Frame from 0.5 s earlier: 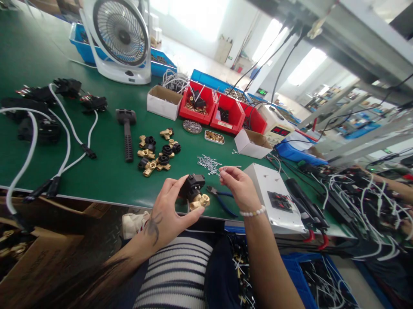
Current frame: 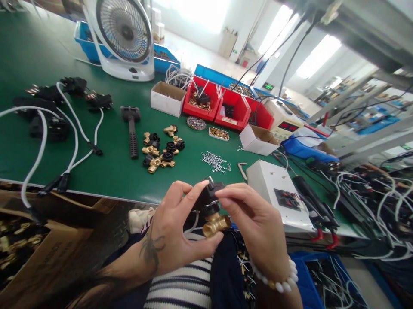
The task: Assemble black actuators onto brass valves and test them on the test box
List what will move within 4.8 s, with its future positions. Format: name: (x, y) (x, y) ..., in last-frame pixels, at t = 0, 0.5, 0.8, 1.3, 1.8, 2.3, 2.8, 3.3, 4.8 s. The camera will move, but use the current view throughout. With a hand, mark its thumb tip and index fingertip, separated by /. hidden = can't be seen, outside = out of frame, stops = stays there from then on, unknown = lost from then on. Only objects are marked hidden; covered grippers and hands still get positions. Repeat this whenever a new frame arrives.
black actuator with brass valve: (212, 209) (207, 210) (205, 197) (205, 196) (204, 199) (205, 198) (205, 199) stops
blue-handled pliers: (226, 194) (226, 194) (226, 194) (225, 200) (231, 201) (273, 194) (304, 192) (229, 204) (236, 200)
left hand: (214, 228)/(209, 182) (208, 226)/(210, 189) (208, 212)/(206, 180) (206, 210)/(205, 178) (206, 213)/(205, 181) stops
right hand: (222, 196)/(215, 197) (214, 202)/(206, 207) (231, 197)/(232, 185) (224, 216)/(226, 196) (237, 205)/(234, 196) (250, 195)/(251, 187) (261, 191)/(264, 188) (238, 207)/(233, 202) (245, 202)/(236, 197)

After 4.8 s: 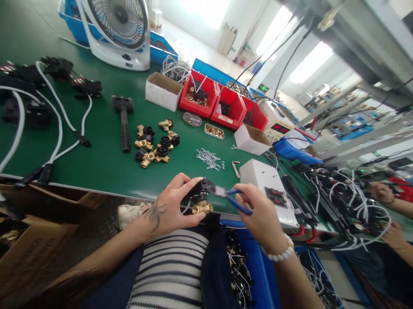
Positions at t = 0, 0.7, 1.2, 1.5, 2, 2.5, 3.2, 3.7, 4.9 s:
blue-handled pliers: (230, 196) (224, 199) (272, 194) (253, 194) (205, 201) (273, 189) (245, 199) (284, 204) (220, 201)
left hand: (202, 209)/(205, 178) (204, 210)/(205, 178) (203, 210)/(205, 179) (204, 210)/(205, 180) (206, 211)/(201, 198) (205, 211)/(200, 198) (205, 212)/(197, 198) stops
right hand: (238, 198)/(230, 193) (239, 201)/(230, 197) (251, 193)/(249, 188) (241, 193)/(238, 190) (211, 195)/(206, 191) (246, 189)/(248, 183) (243, 198)/(237, 195) (256, 196)/(255, 193) (241, 201)/(232, 195)

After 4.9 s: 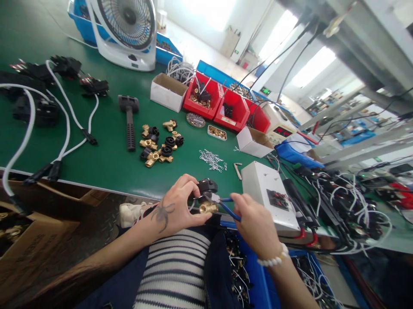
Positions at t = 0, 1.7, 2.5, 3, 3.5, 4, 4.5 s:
black actuator with brass valve: (206, 196) (207, 196) hidden hidden (230, 203) (253, 220) (249, 214)
blue-handled pliers: (223, 203) (247, 195) (223, 201) (219, 193) hidden hidden hidden
right hand: (243, 203)/(234, 198) (249, 197)/(241, 192) (231, 201)/(224, 191) (212, 199)/(216, 190) (239, 204)/(231, 176) (267, 227)/(260, 194) (259, 218)/(257, 194)

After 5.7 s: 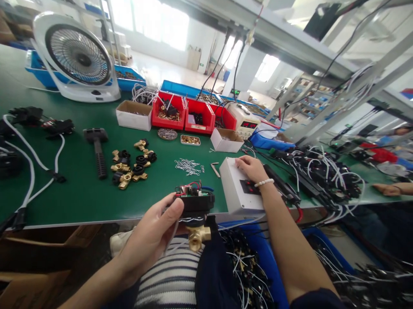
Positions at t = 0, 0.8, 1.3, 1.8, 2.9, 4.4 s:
black actuator with brass valve: (196, 215) hidden hidden (187, 206) (186, 201) (182, 208)
small metal retaining clip: (192, 220) hidden hidden (183, 208) hidden hidden

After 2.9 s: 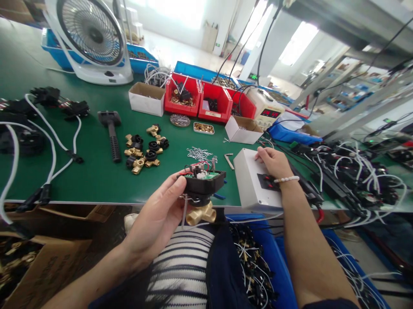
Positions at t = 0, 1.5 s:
left hand: (185, 175)/(197, 171) (183, 180)/(202, 188)

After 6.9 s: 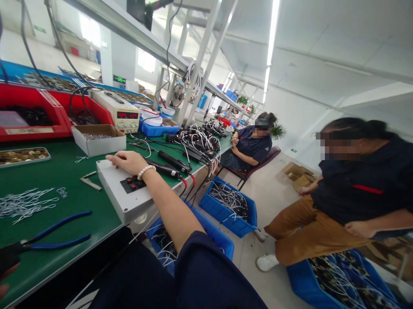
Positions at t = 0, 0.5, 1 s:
right hand: (100, 160)/(113, 167) (102, 158)/(114, 167) (102, 150)/(116, 164)

